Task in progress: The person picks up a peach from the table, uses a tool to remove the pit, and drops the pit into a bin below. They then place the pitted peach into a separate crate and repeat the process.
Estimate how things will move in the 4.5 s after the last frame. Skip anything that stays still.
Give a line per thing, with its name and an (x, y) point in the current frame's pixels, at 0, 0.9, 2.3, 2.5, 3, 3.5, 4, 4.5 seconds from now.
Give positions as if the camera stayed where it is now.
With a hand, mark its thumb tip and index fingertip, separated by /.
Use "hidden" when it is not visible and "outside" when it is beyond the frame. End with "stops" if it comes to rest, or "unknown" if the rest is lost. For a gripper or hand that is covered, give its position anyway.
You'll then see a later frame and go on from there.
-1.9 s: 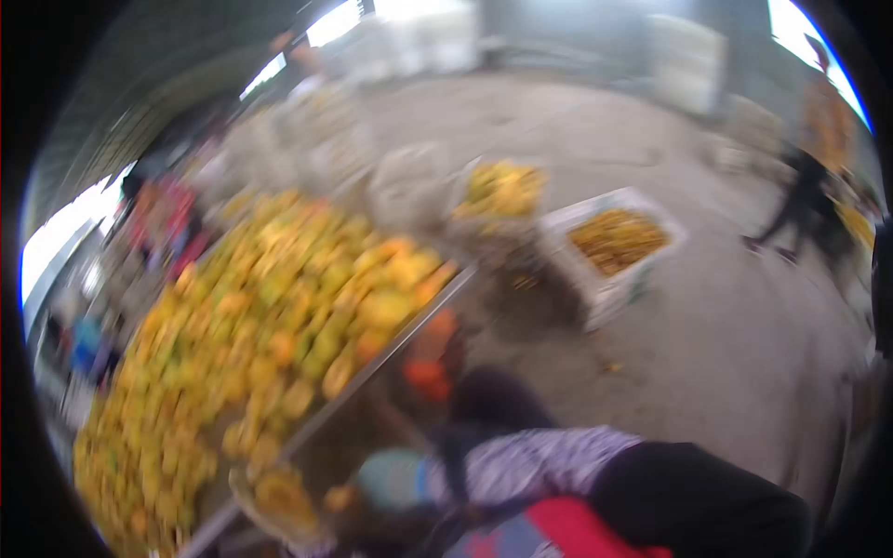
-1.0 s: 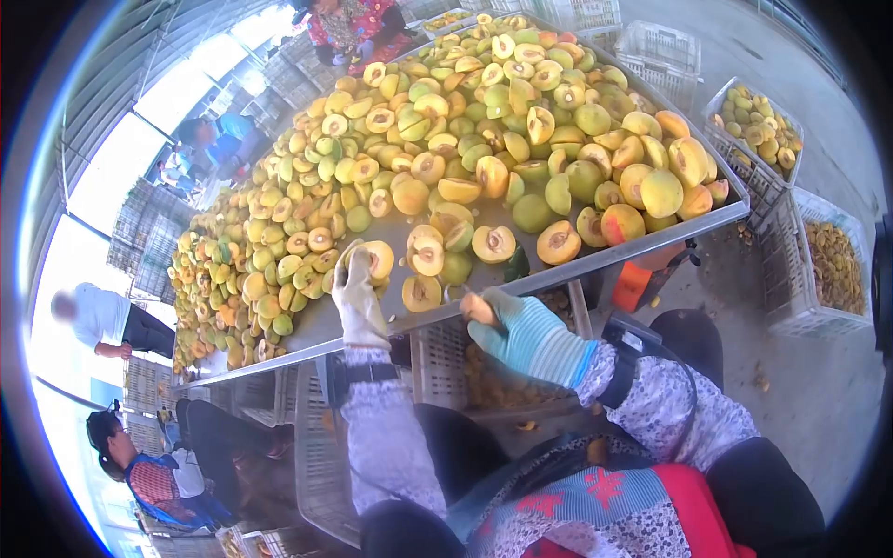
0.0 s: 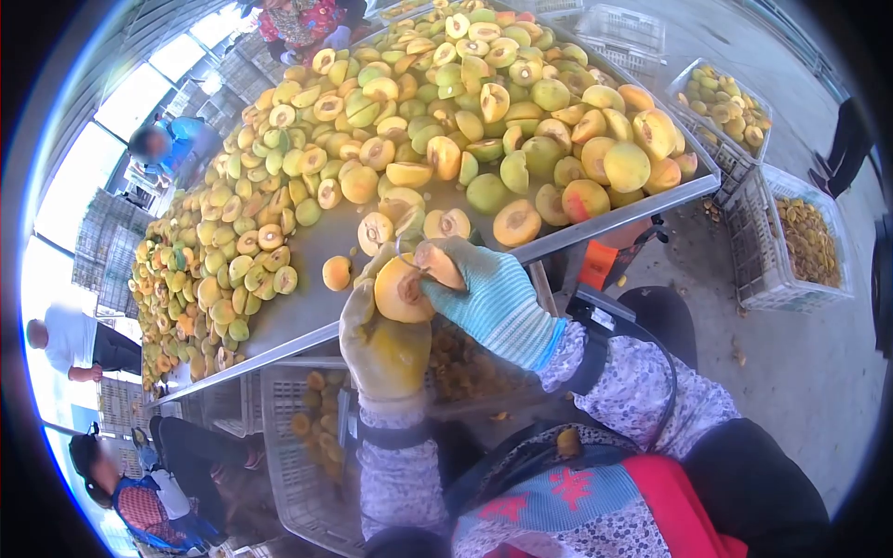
wooden-handled pitting tool: (433, 261) (417, 290) (418, 314) (419, 311) (423, 315) (427, 309) (430, 313) (434, 321)
large yellow peach half: (405, 289) (386, 285) (403, 286) (400, 287) (406, 284) (408, 279) (418, 282) (423, 288)
left hand: (352, 284)/(389, 246) (337, 270)/(363, 241) (373, 240)/(413, 257) (364, 239)/(408, 257) (358, 239)/(397, 251) (358, 241)/(400, 246) (372, 231)/(417, 251) (369, 235)/(412, 253)
right hand: (428, 283)/(430, 255) (415, 305)/(430, 289) (417, 329)/(433, 327) (416, 333)/(426, 333) (408, 338)/(413, 350) (421, 323)/(441, 326) (420, 327)/(430, 337) (425, 348)/(420, 347)

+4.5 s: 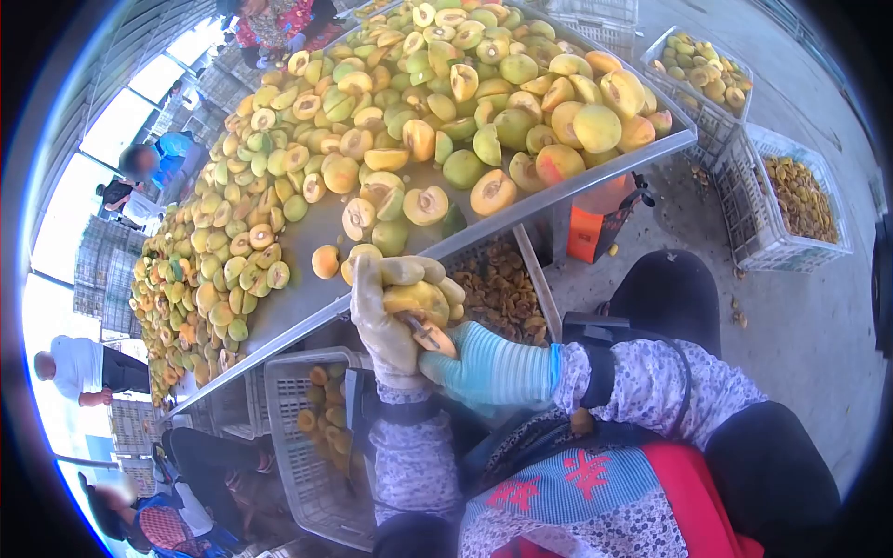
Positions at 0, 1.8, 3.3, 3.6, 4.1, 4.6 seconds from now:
wooden-handled pitting tool: (430, 336) (424, 326) (437, 229) (413, 261) (406, 284) (413, 290)
large yellow peach half: (416, 306) (388, 344) hidden hidden hidden hidden
pale yellow peach half: (363, 259) (363, 259) (397, 247) (373, 266) (383, 276) (386, 275)
left hand: (358, 260)/(401, 274) (364, 338)/(367, 307) (342, 241)/(360, 206) (319, 248)/(330, 228) (320, 257)/(369, 236) (323, 248)/(377, 233)
right hand: (423, 363)/(419, 362) (437, 354)/(449, 368) (411, 266)/(408, 274) (413, 277)/(420, 255) (413, 301)/(427, 284) (413, 318)/(424, 310)

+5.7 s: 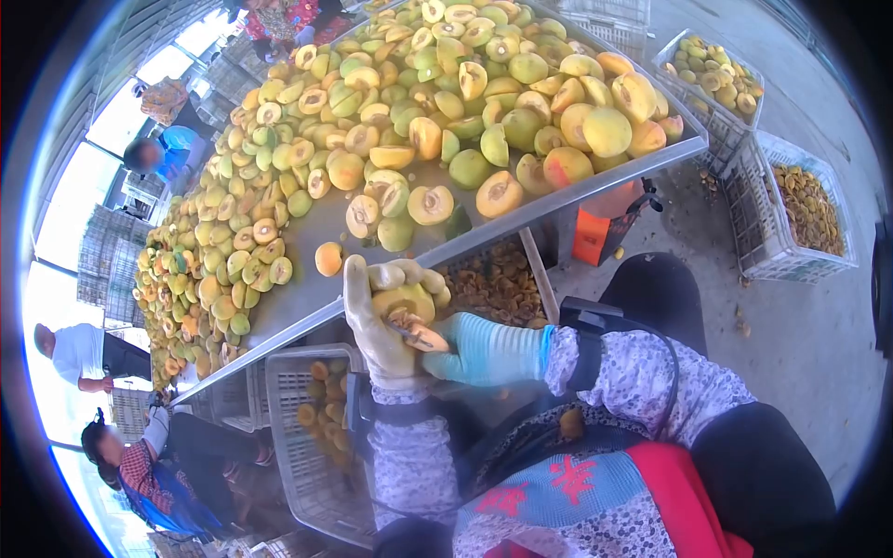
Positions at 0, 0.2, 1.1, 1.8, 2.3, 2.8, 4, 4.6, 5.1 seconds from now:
wooden-handled pitting tool: (423, 338) (438, 340) (451, 308) (420, 285) (404, 291) (407, 312) (425, 339) (464, 341) (431, 321)
pale yellow peach half: (402, 306) (375, 299) (339, 324) hidden hidden hidden hidden hidden hidden
small orange peach half: (329, 258) (329, 258) (329, 258) (330, 242) (378, 282) (385, 298) (414, 318) (373, 303) (374, 339)
left hand: (348, 265)/(392, 282) (320, 270)/(358, 259) (290, 308)/(316, 287) (320, 234)/(327, 225) (325, 270)/(359, 246) (337, 269)/(372, 268) (380, 260)/(410, 302) (321, 273)/(354, 271) (386, 326)/(364, 301)
right hand: (426, 363)/(427, 365) (448, 363)/(458, 356) (456, 322)/(467, 304) (424, 311)/(432, 288) (408, 311)/(420, 293) (409, 329)/(419, 319) (427, 369)/(424, 374) (475, 357)/(473, 336) (438, 337)/(442, 320)

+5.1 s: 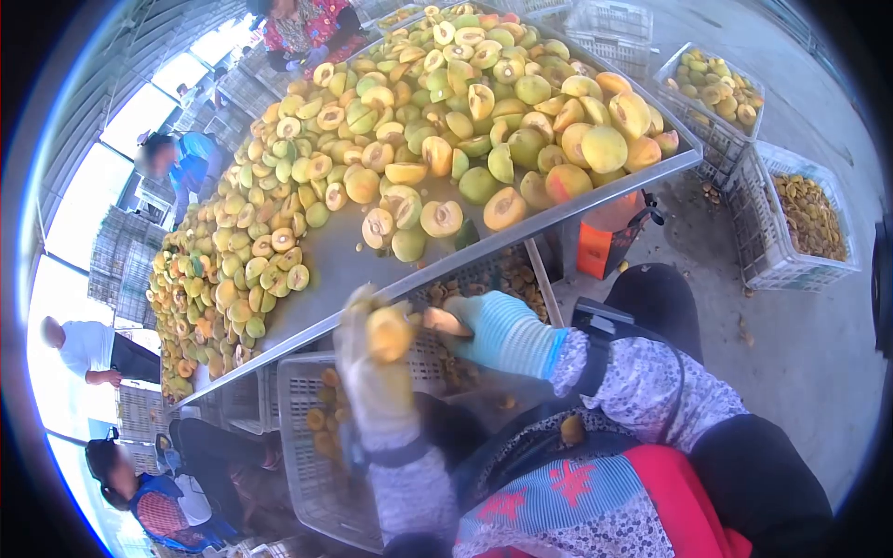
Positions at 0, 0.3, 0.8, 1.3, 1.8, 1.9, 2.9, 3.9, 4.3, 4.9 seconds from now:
wooden-handled pitting tool: (441, 321) (457, 335) (450, 270) (420, 286) (423, 294) (424, 301) (438, 316) (449, 335) (446, 339) (449, 345)
yellow-orange peach half: (378, 227) (378, 227) (380, 226) (390, 279) (406, 286) (409, 288) (423, 294) (436, 312) stops
left hand: (399, 323)/(380, 299) (304, 324)/(286, 313) (385, 218)/(372, 208) (340, 261)/(372, 238) (365, 264)/(386, 241) (369, 266)/(388, 244) (387, 265)/(419, 254) (412, 262)/(446, 264) (393, 265)/(436, 255) (398, 266)/(438, 262)
right hand: (447, 335)/(451, 320) (469, 348)/(472, 333) (451, 293)/(460, 275) (436, 307)/(443, 285) (434, 314)/(439, 293) (432, 318)/(437, 299) (440, 345)/(426, 342) (458, 363)/(452, 366) (452, 371)/(452, 378) (453, 368)/(444, 366)

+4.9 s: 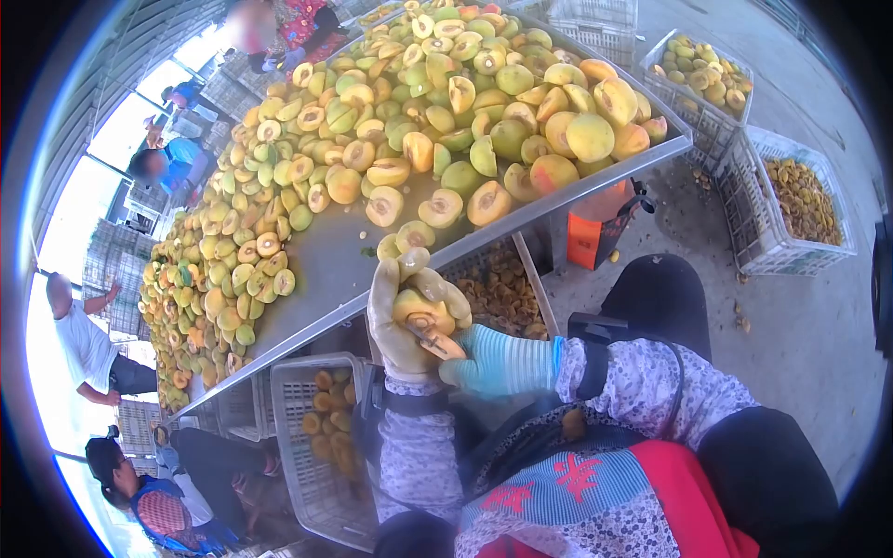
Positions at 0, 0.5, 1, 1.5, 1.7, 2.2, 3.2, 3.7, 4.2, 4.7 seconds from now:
wooden-handled pitting tool: (440, 343) (438, 341) (466, 322) (408, 309) (436, 270) (479, 305) (421, 288) (389, 298) (401, 316) (401, 328)
yellow-orange peach half: (423, 312) (427, 314) (375, 296) (397, 342) (401, 353) hidden hidden hidden hidden hidden
orange peach half: (384, 205) (384, 205) (384, 205) (384, 205) (384, 205) (384, 205) (329, 254) (363, 286) (380, 304) (383, 310)
left hand: (381, 265)/(423, 259) (389, 265)/(436, 258) (311, 280)/(354, 251) (404, 327)/(379, 291) (409, 336)/(374, 293) (275, 386)/(265, 376) (313, 245)/(325, 232) (323, 264)/(367, 249) (337, 273)/(374, 259) (350, 274)/(392, 286)
right hand: (444, 368)/(436, 366) (453, 381)/(446, 381) (481, 340)/(490, 324) (411, 331)/(413, 300) (423, 311)/(419, 309) (482, 309)/(494, 300) (426, 315)/(432, 297) (401, 319)/(405, 296) (410, 338)/(414, 321) (405, 349)/(407, 341)

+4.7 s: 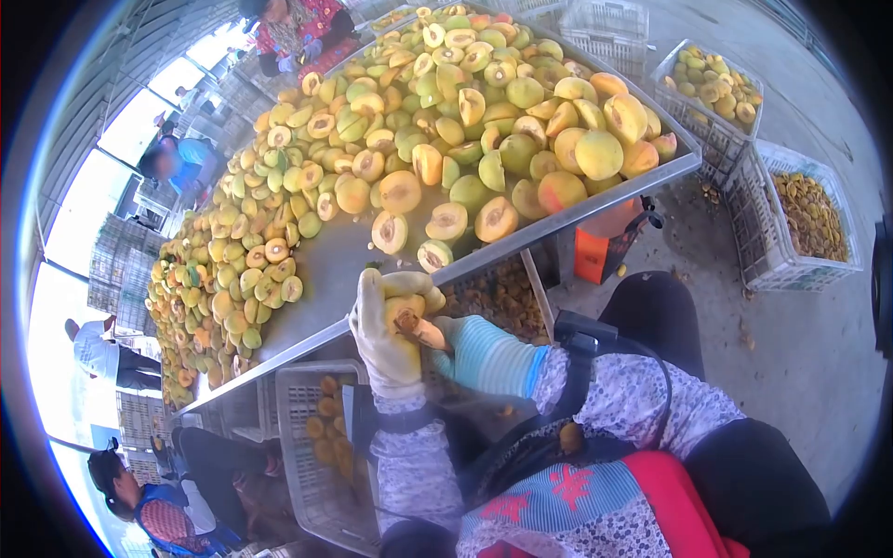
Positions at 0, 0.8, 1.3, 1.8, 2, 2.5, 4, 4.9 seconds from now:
wooden-handled pitting tool: (423, 331) (446, 346) (447, 296) (444, 294) (443, 279) (415, 288) (423, 332) (431, 346)
orange peach half: (405, 314) (377, 304) hidden hidden hidden hidden hidden hidden
large greenish-yellow peach half: (389, 232) (389, 232) (389, 232) (399, 223) (356, 243) (377, 292) (390, 317) (411, 323)
left hand: (371, 277)/(415, 289) (333, 283)/(365, 266) (285, 366)/(282, 352) (411, 231)/(381, 208) (361, 229)/(361, 221) (329, 280)/(361, 248) (362, 277)/(392, 286) (382, 277)/(423, 298)
right hand: (426, 352)/(428, 344) (463, 362)/(470, 345) (441, 323)/(448, 300) (444, 316)/(453, 298) (436, 309)/(446, 292) (420, 305)/(433, 289) (421, 358)/(425, 355) (427, 365)/(432, 367)

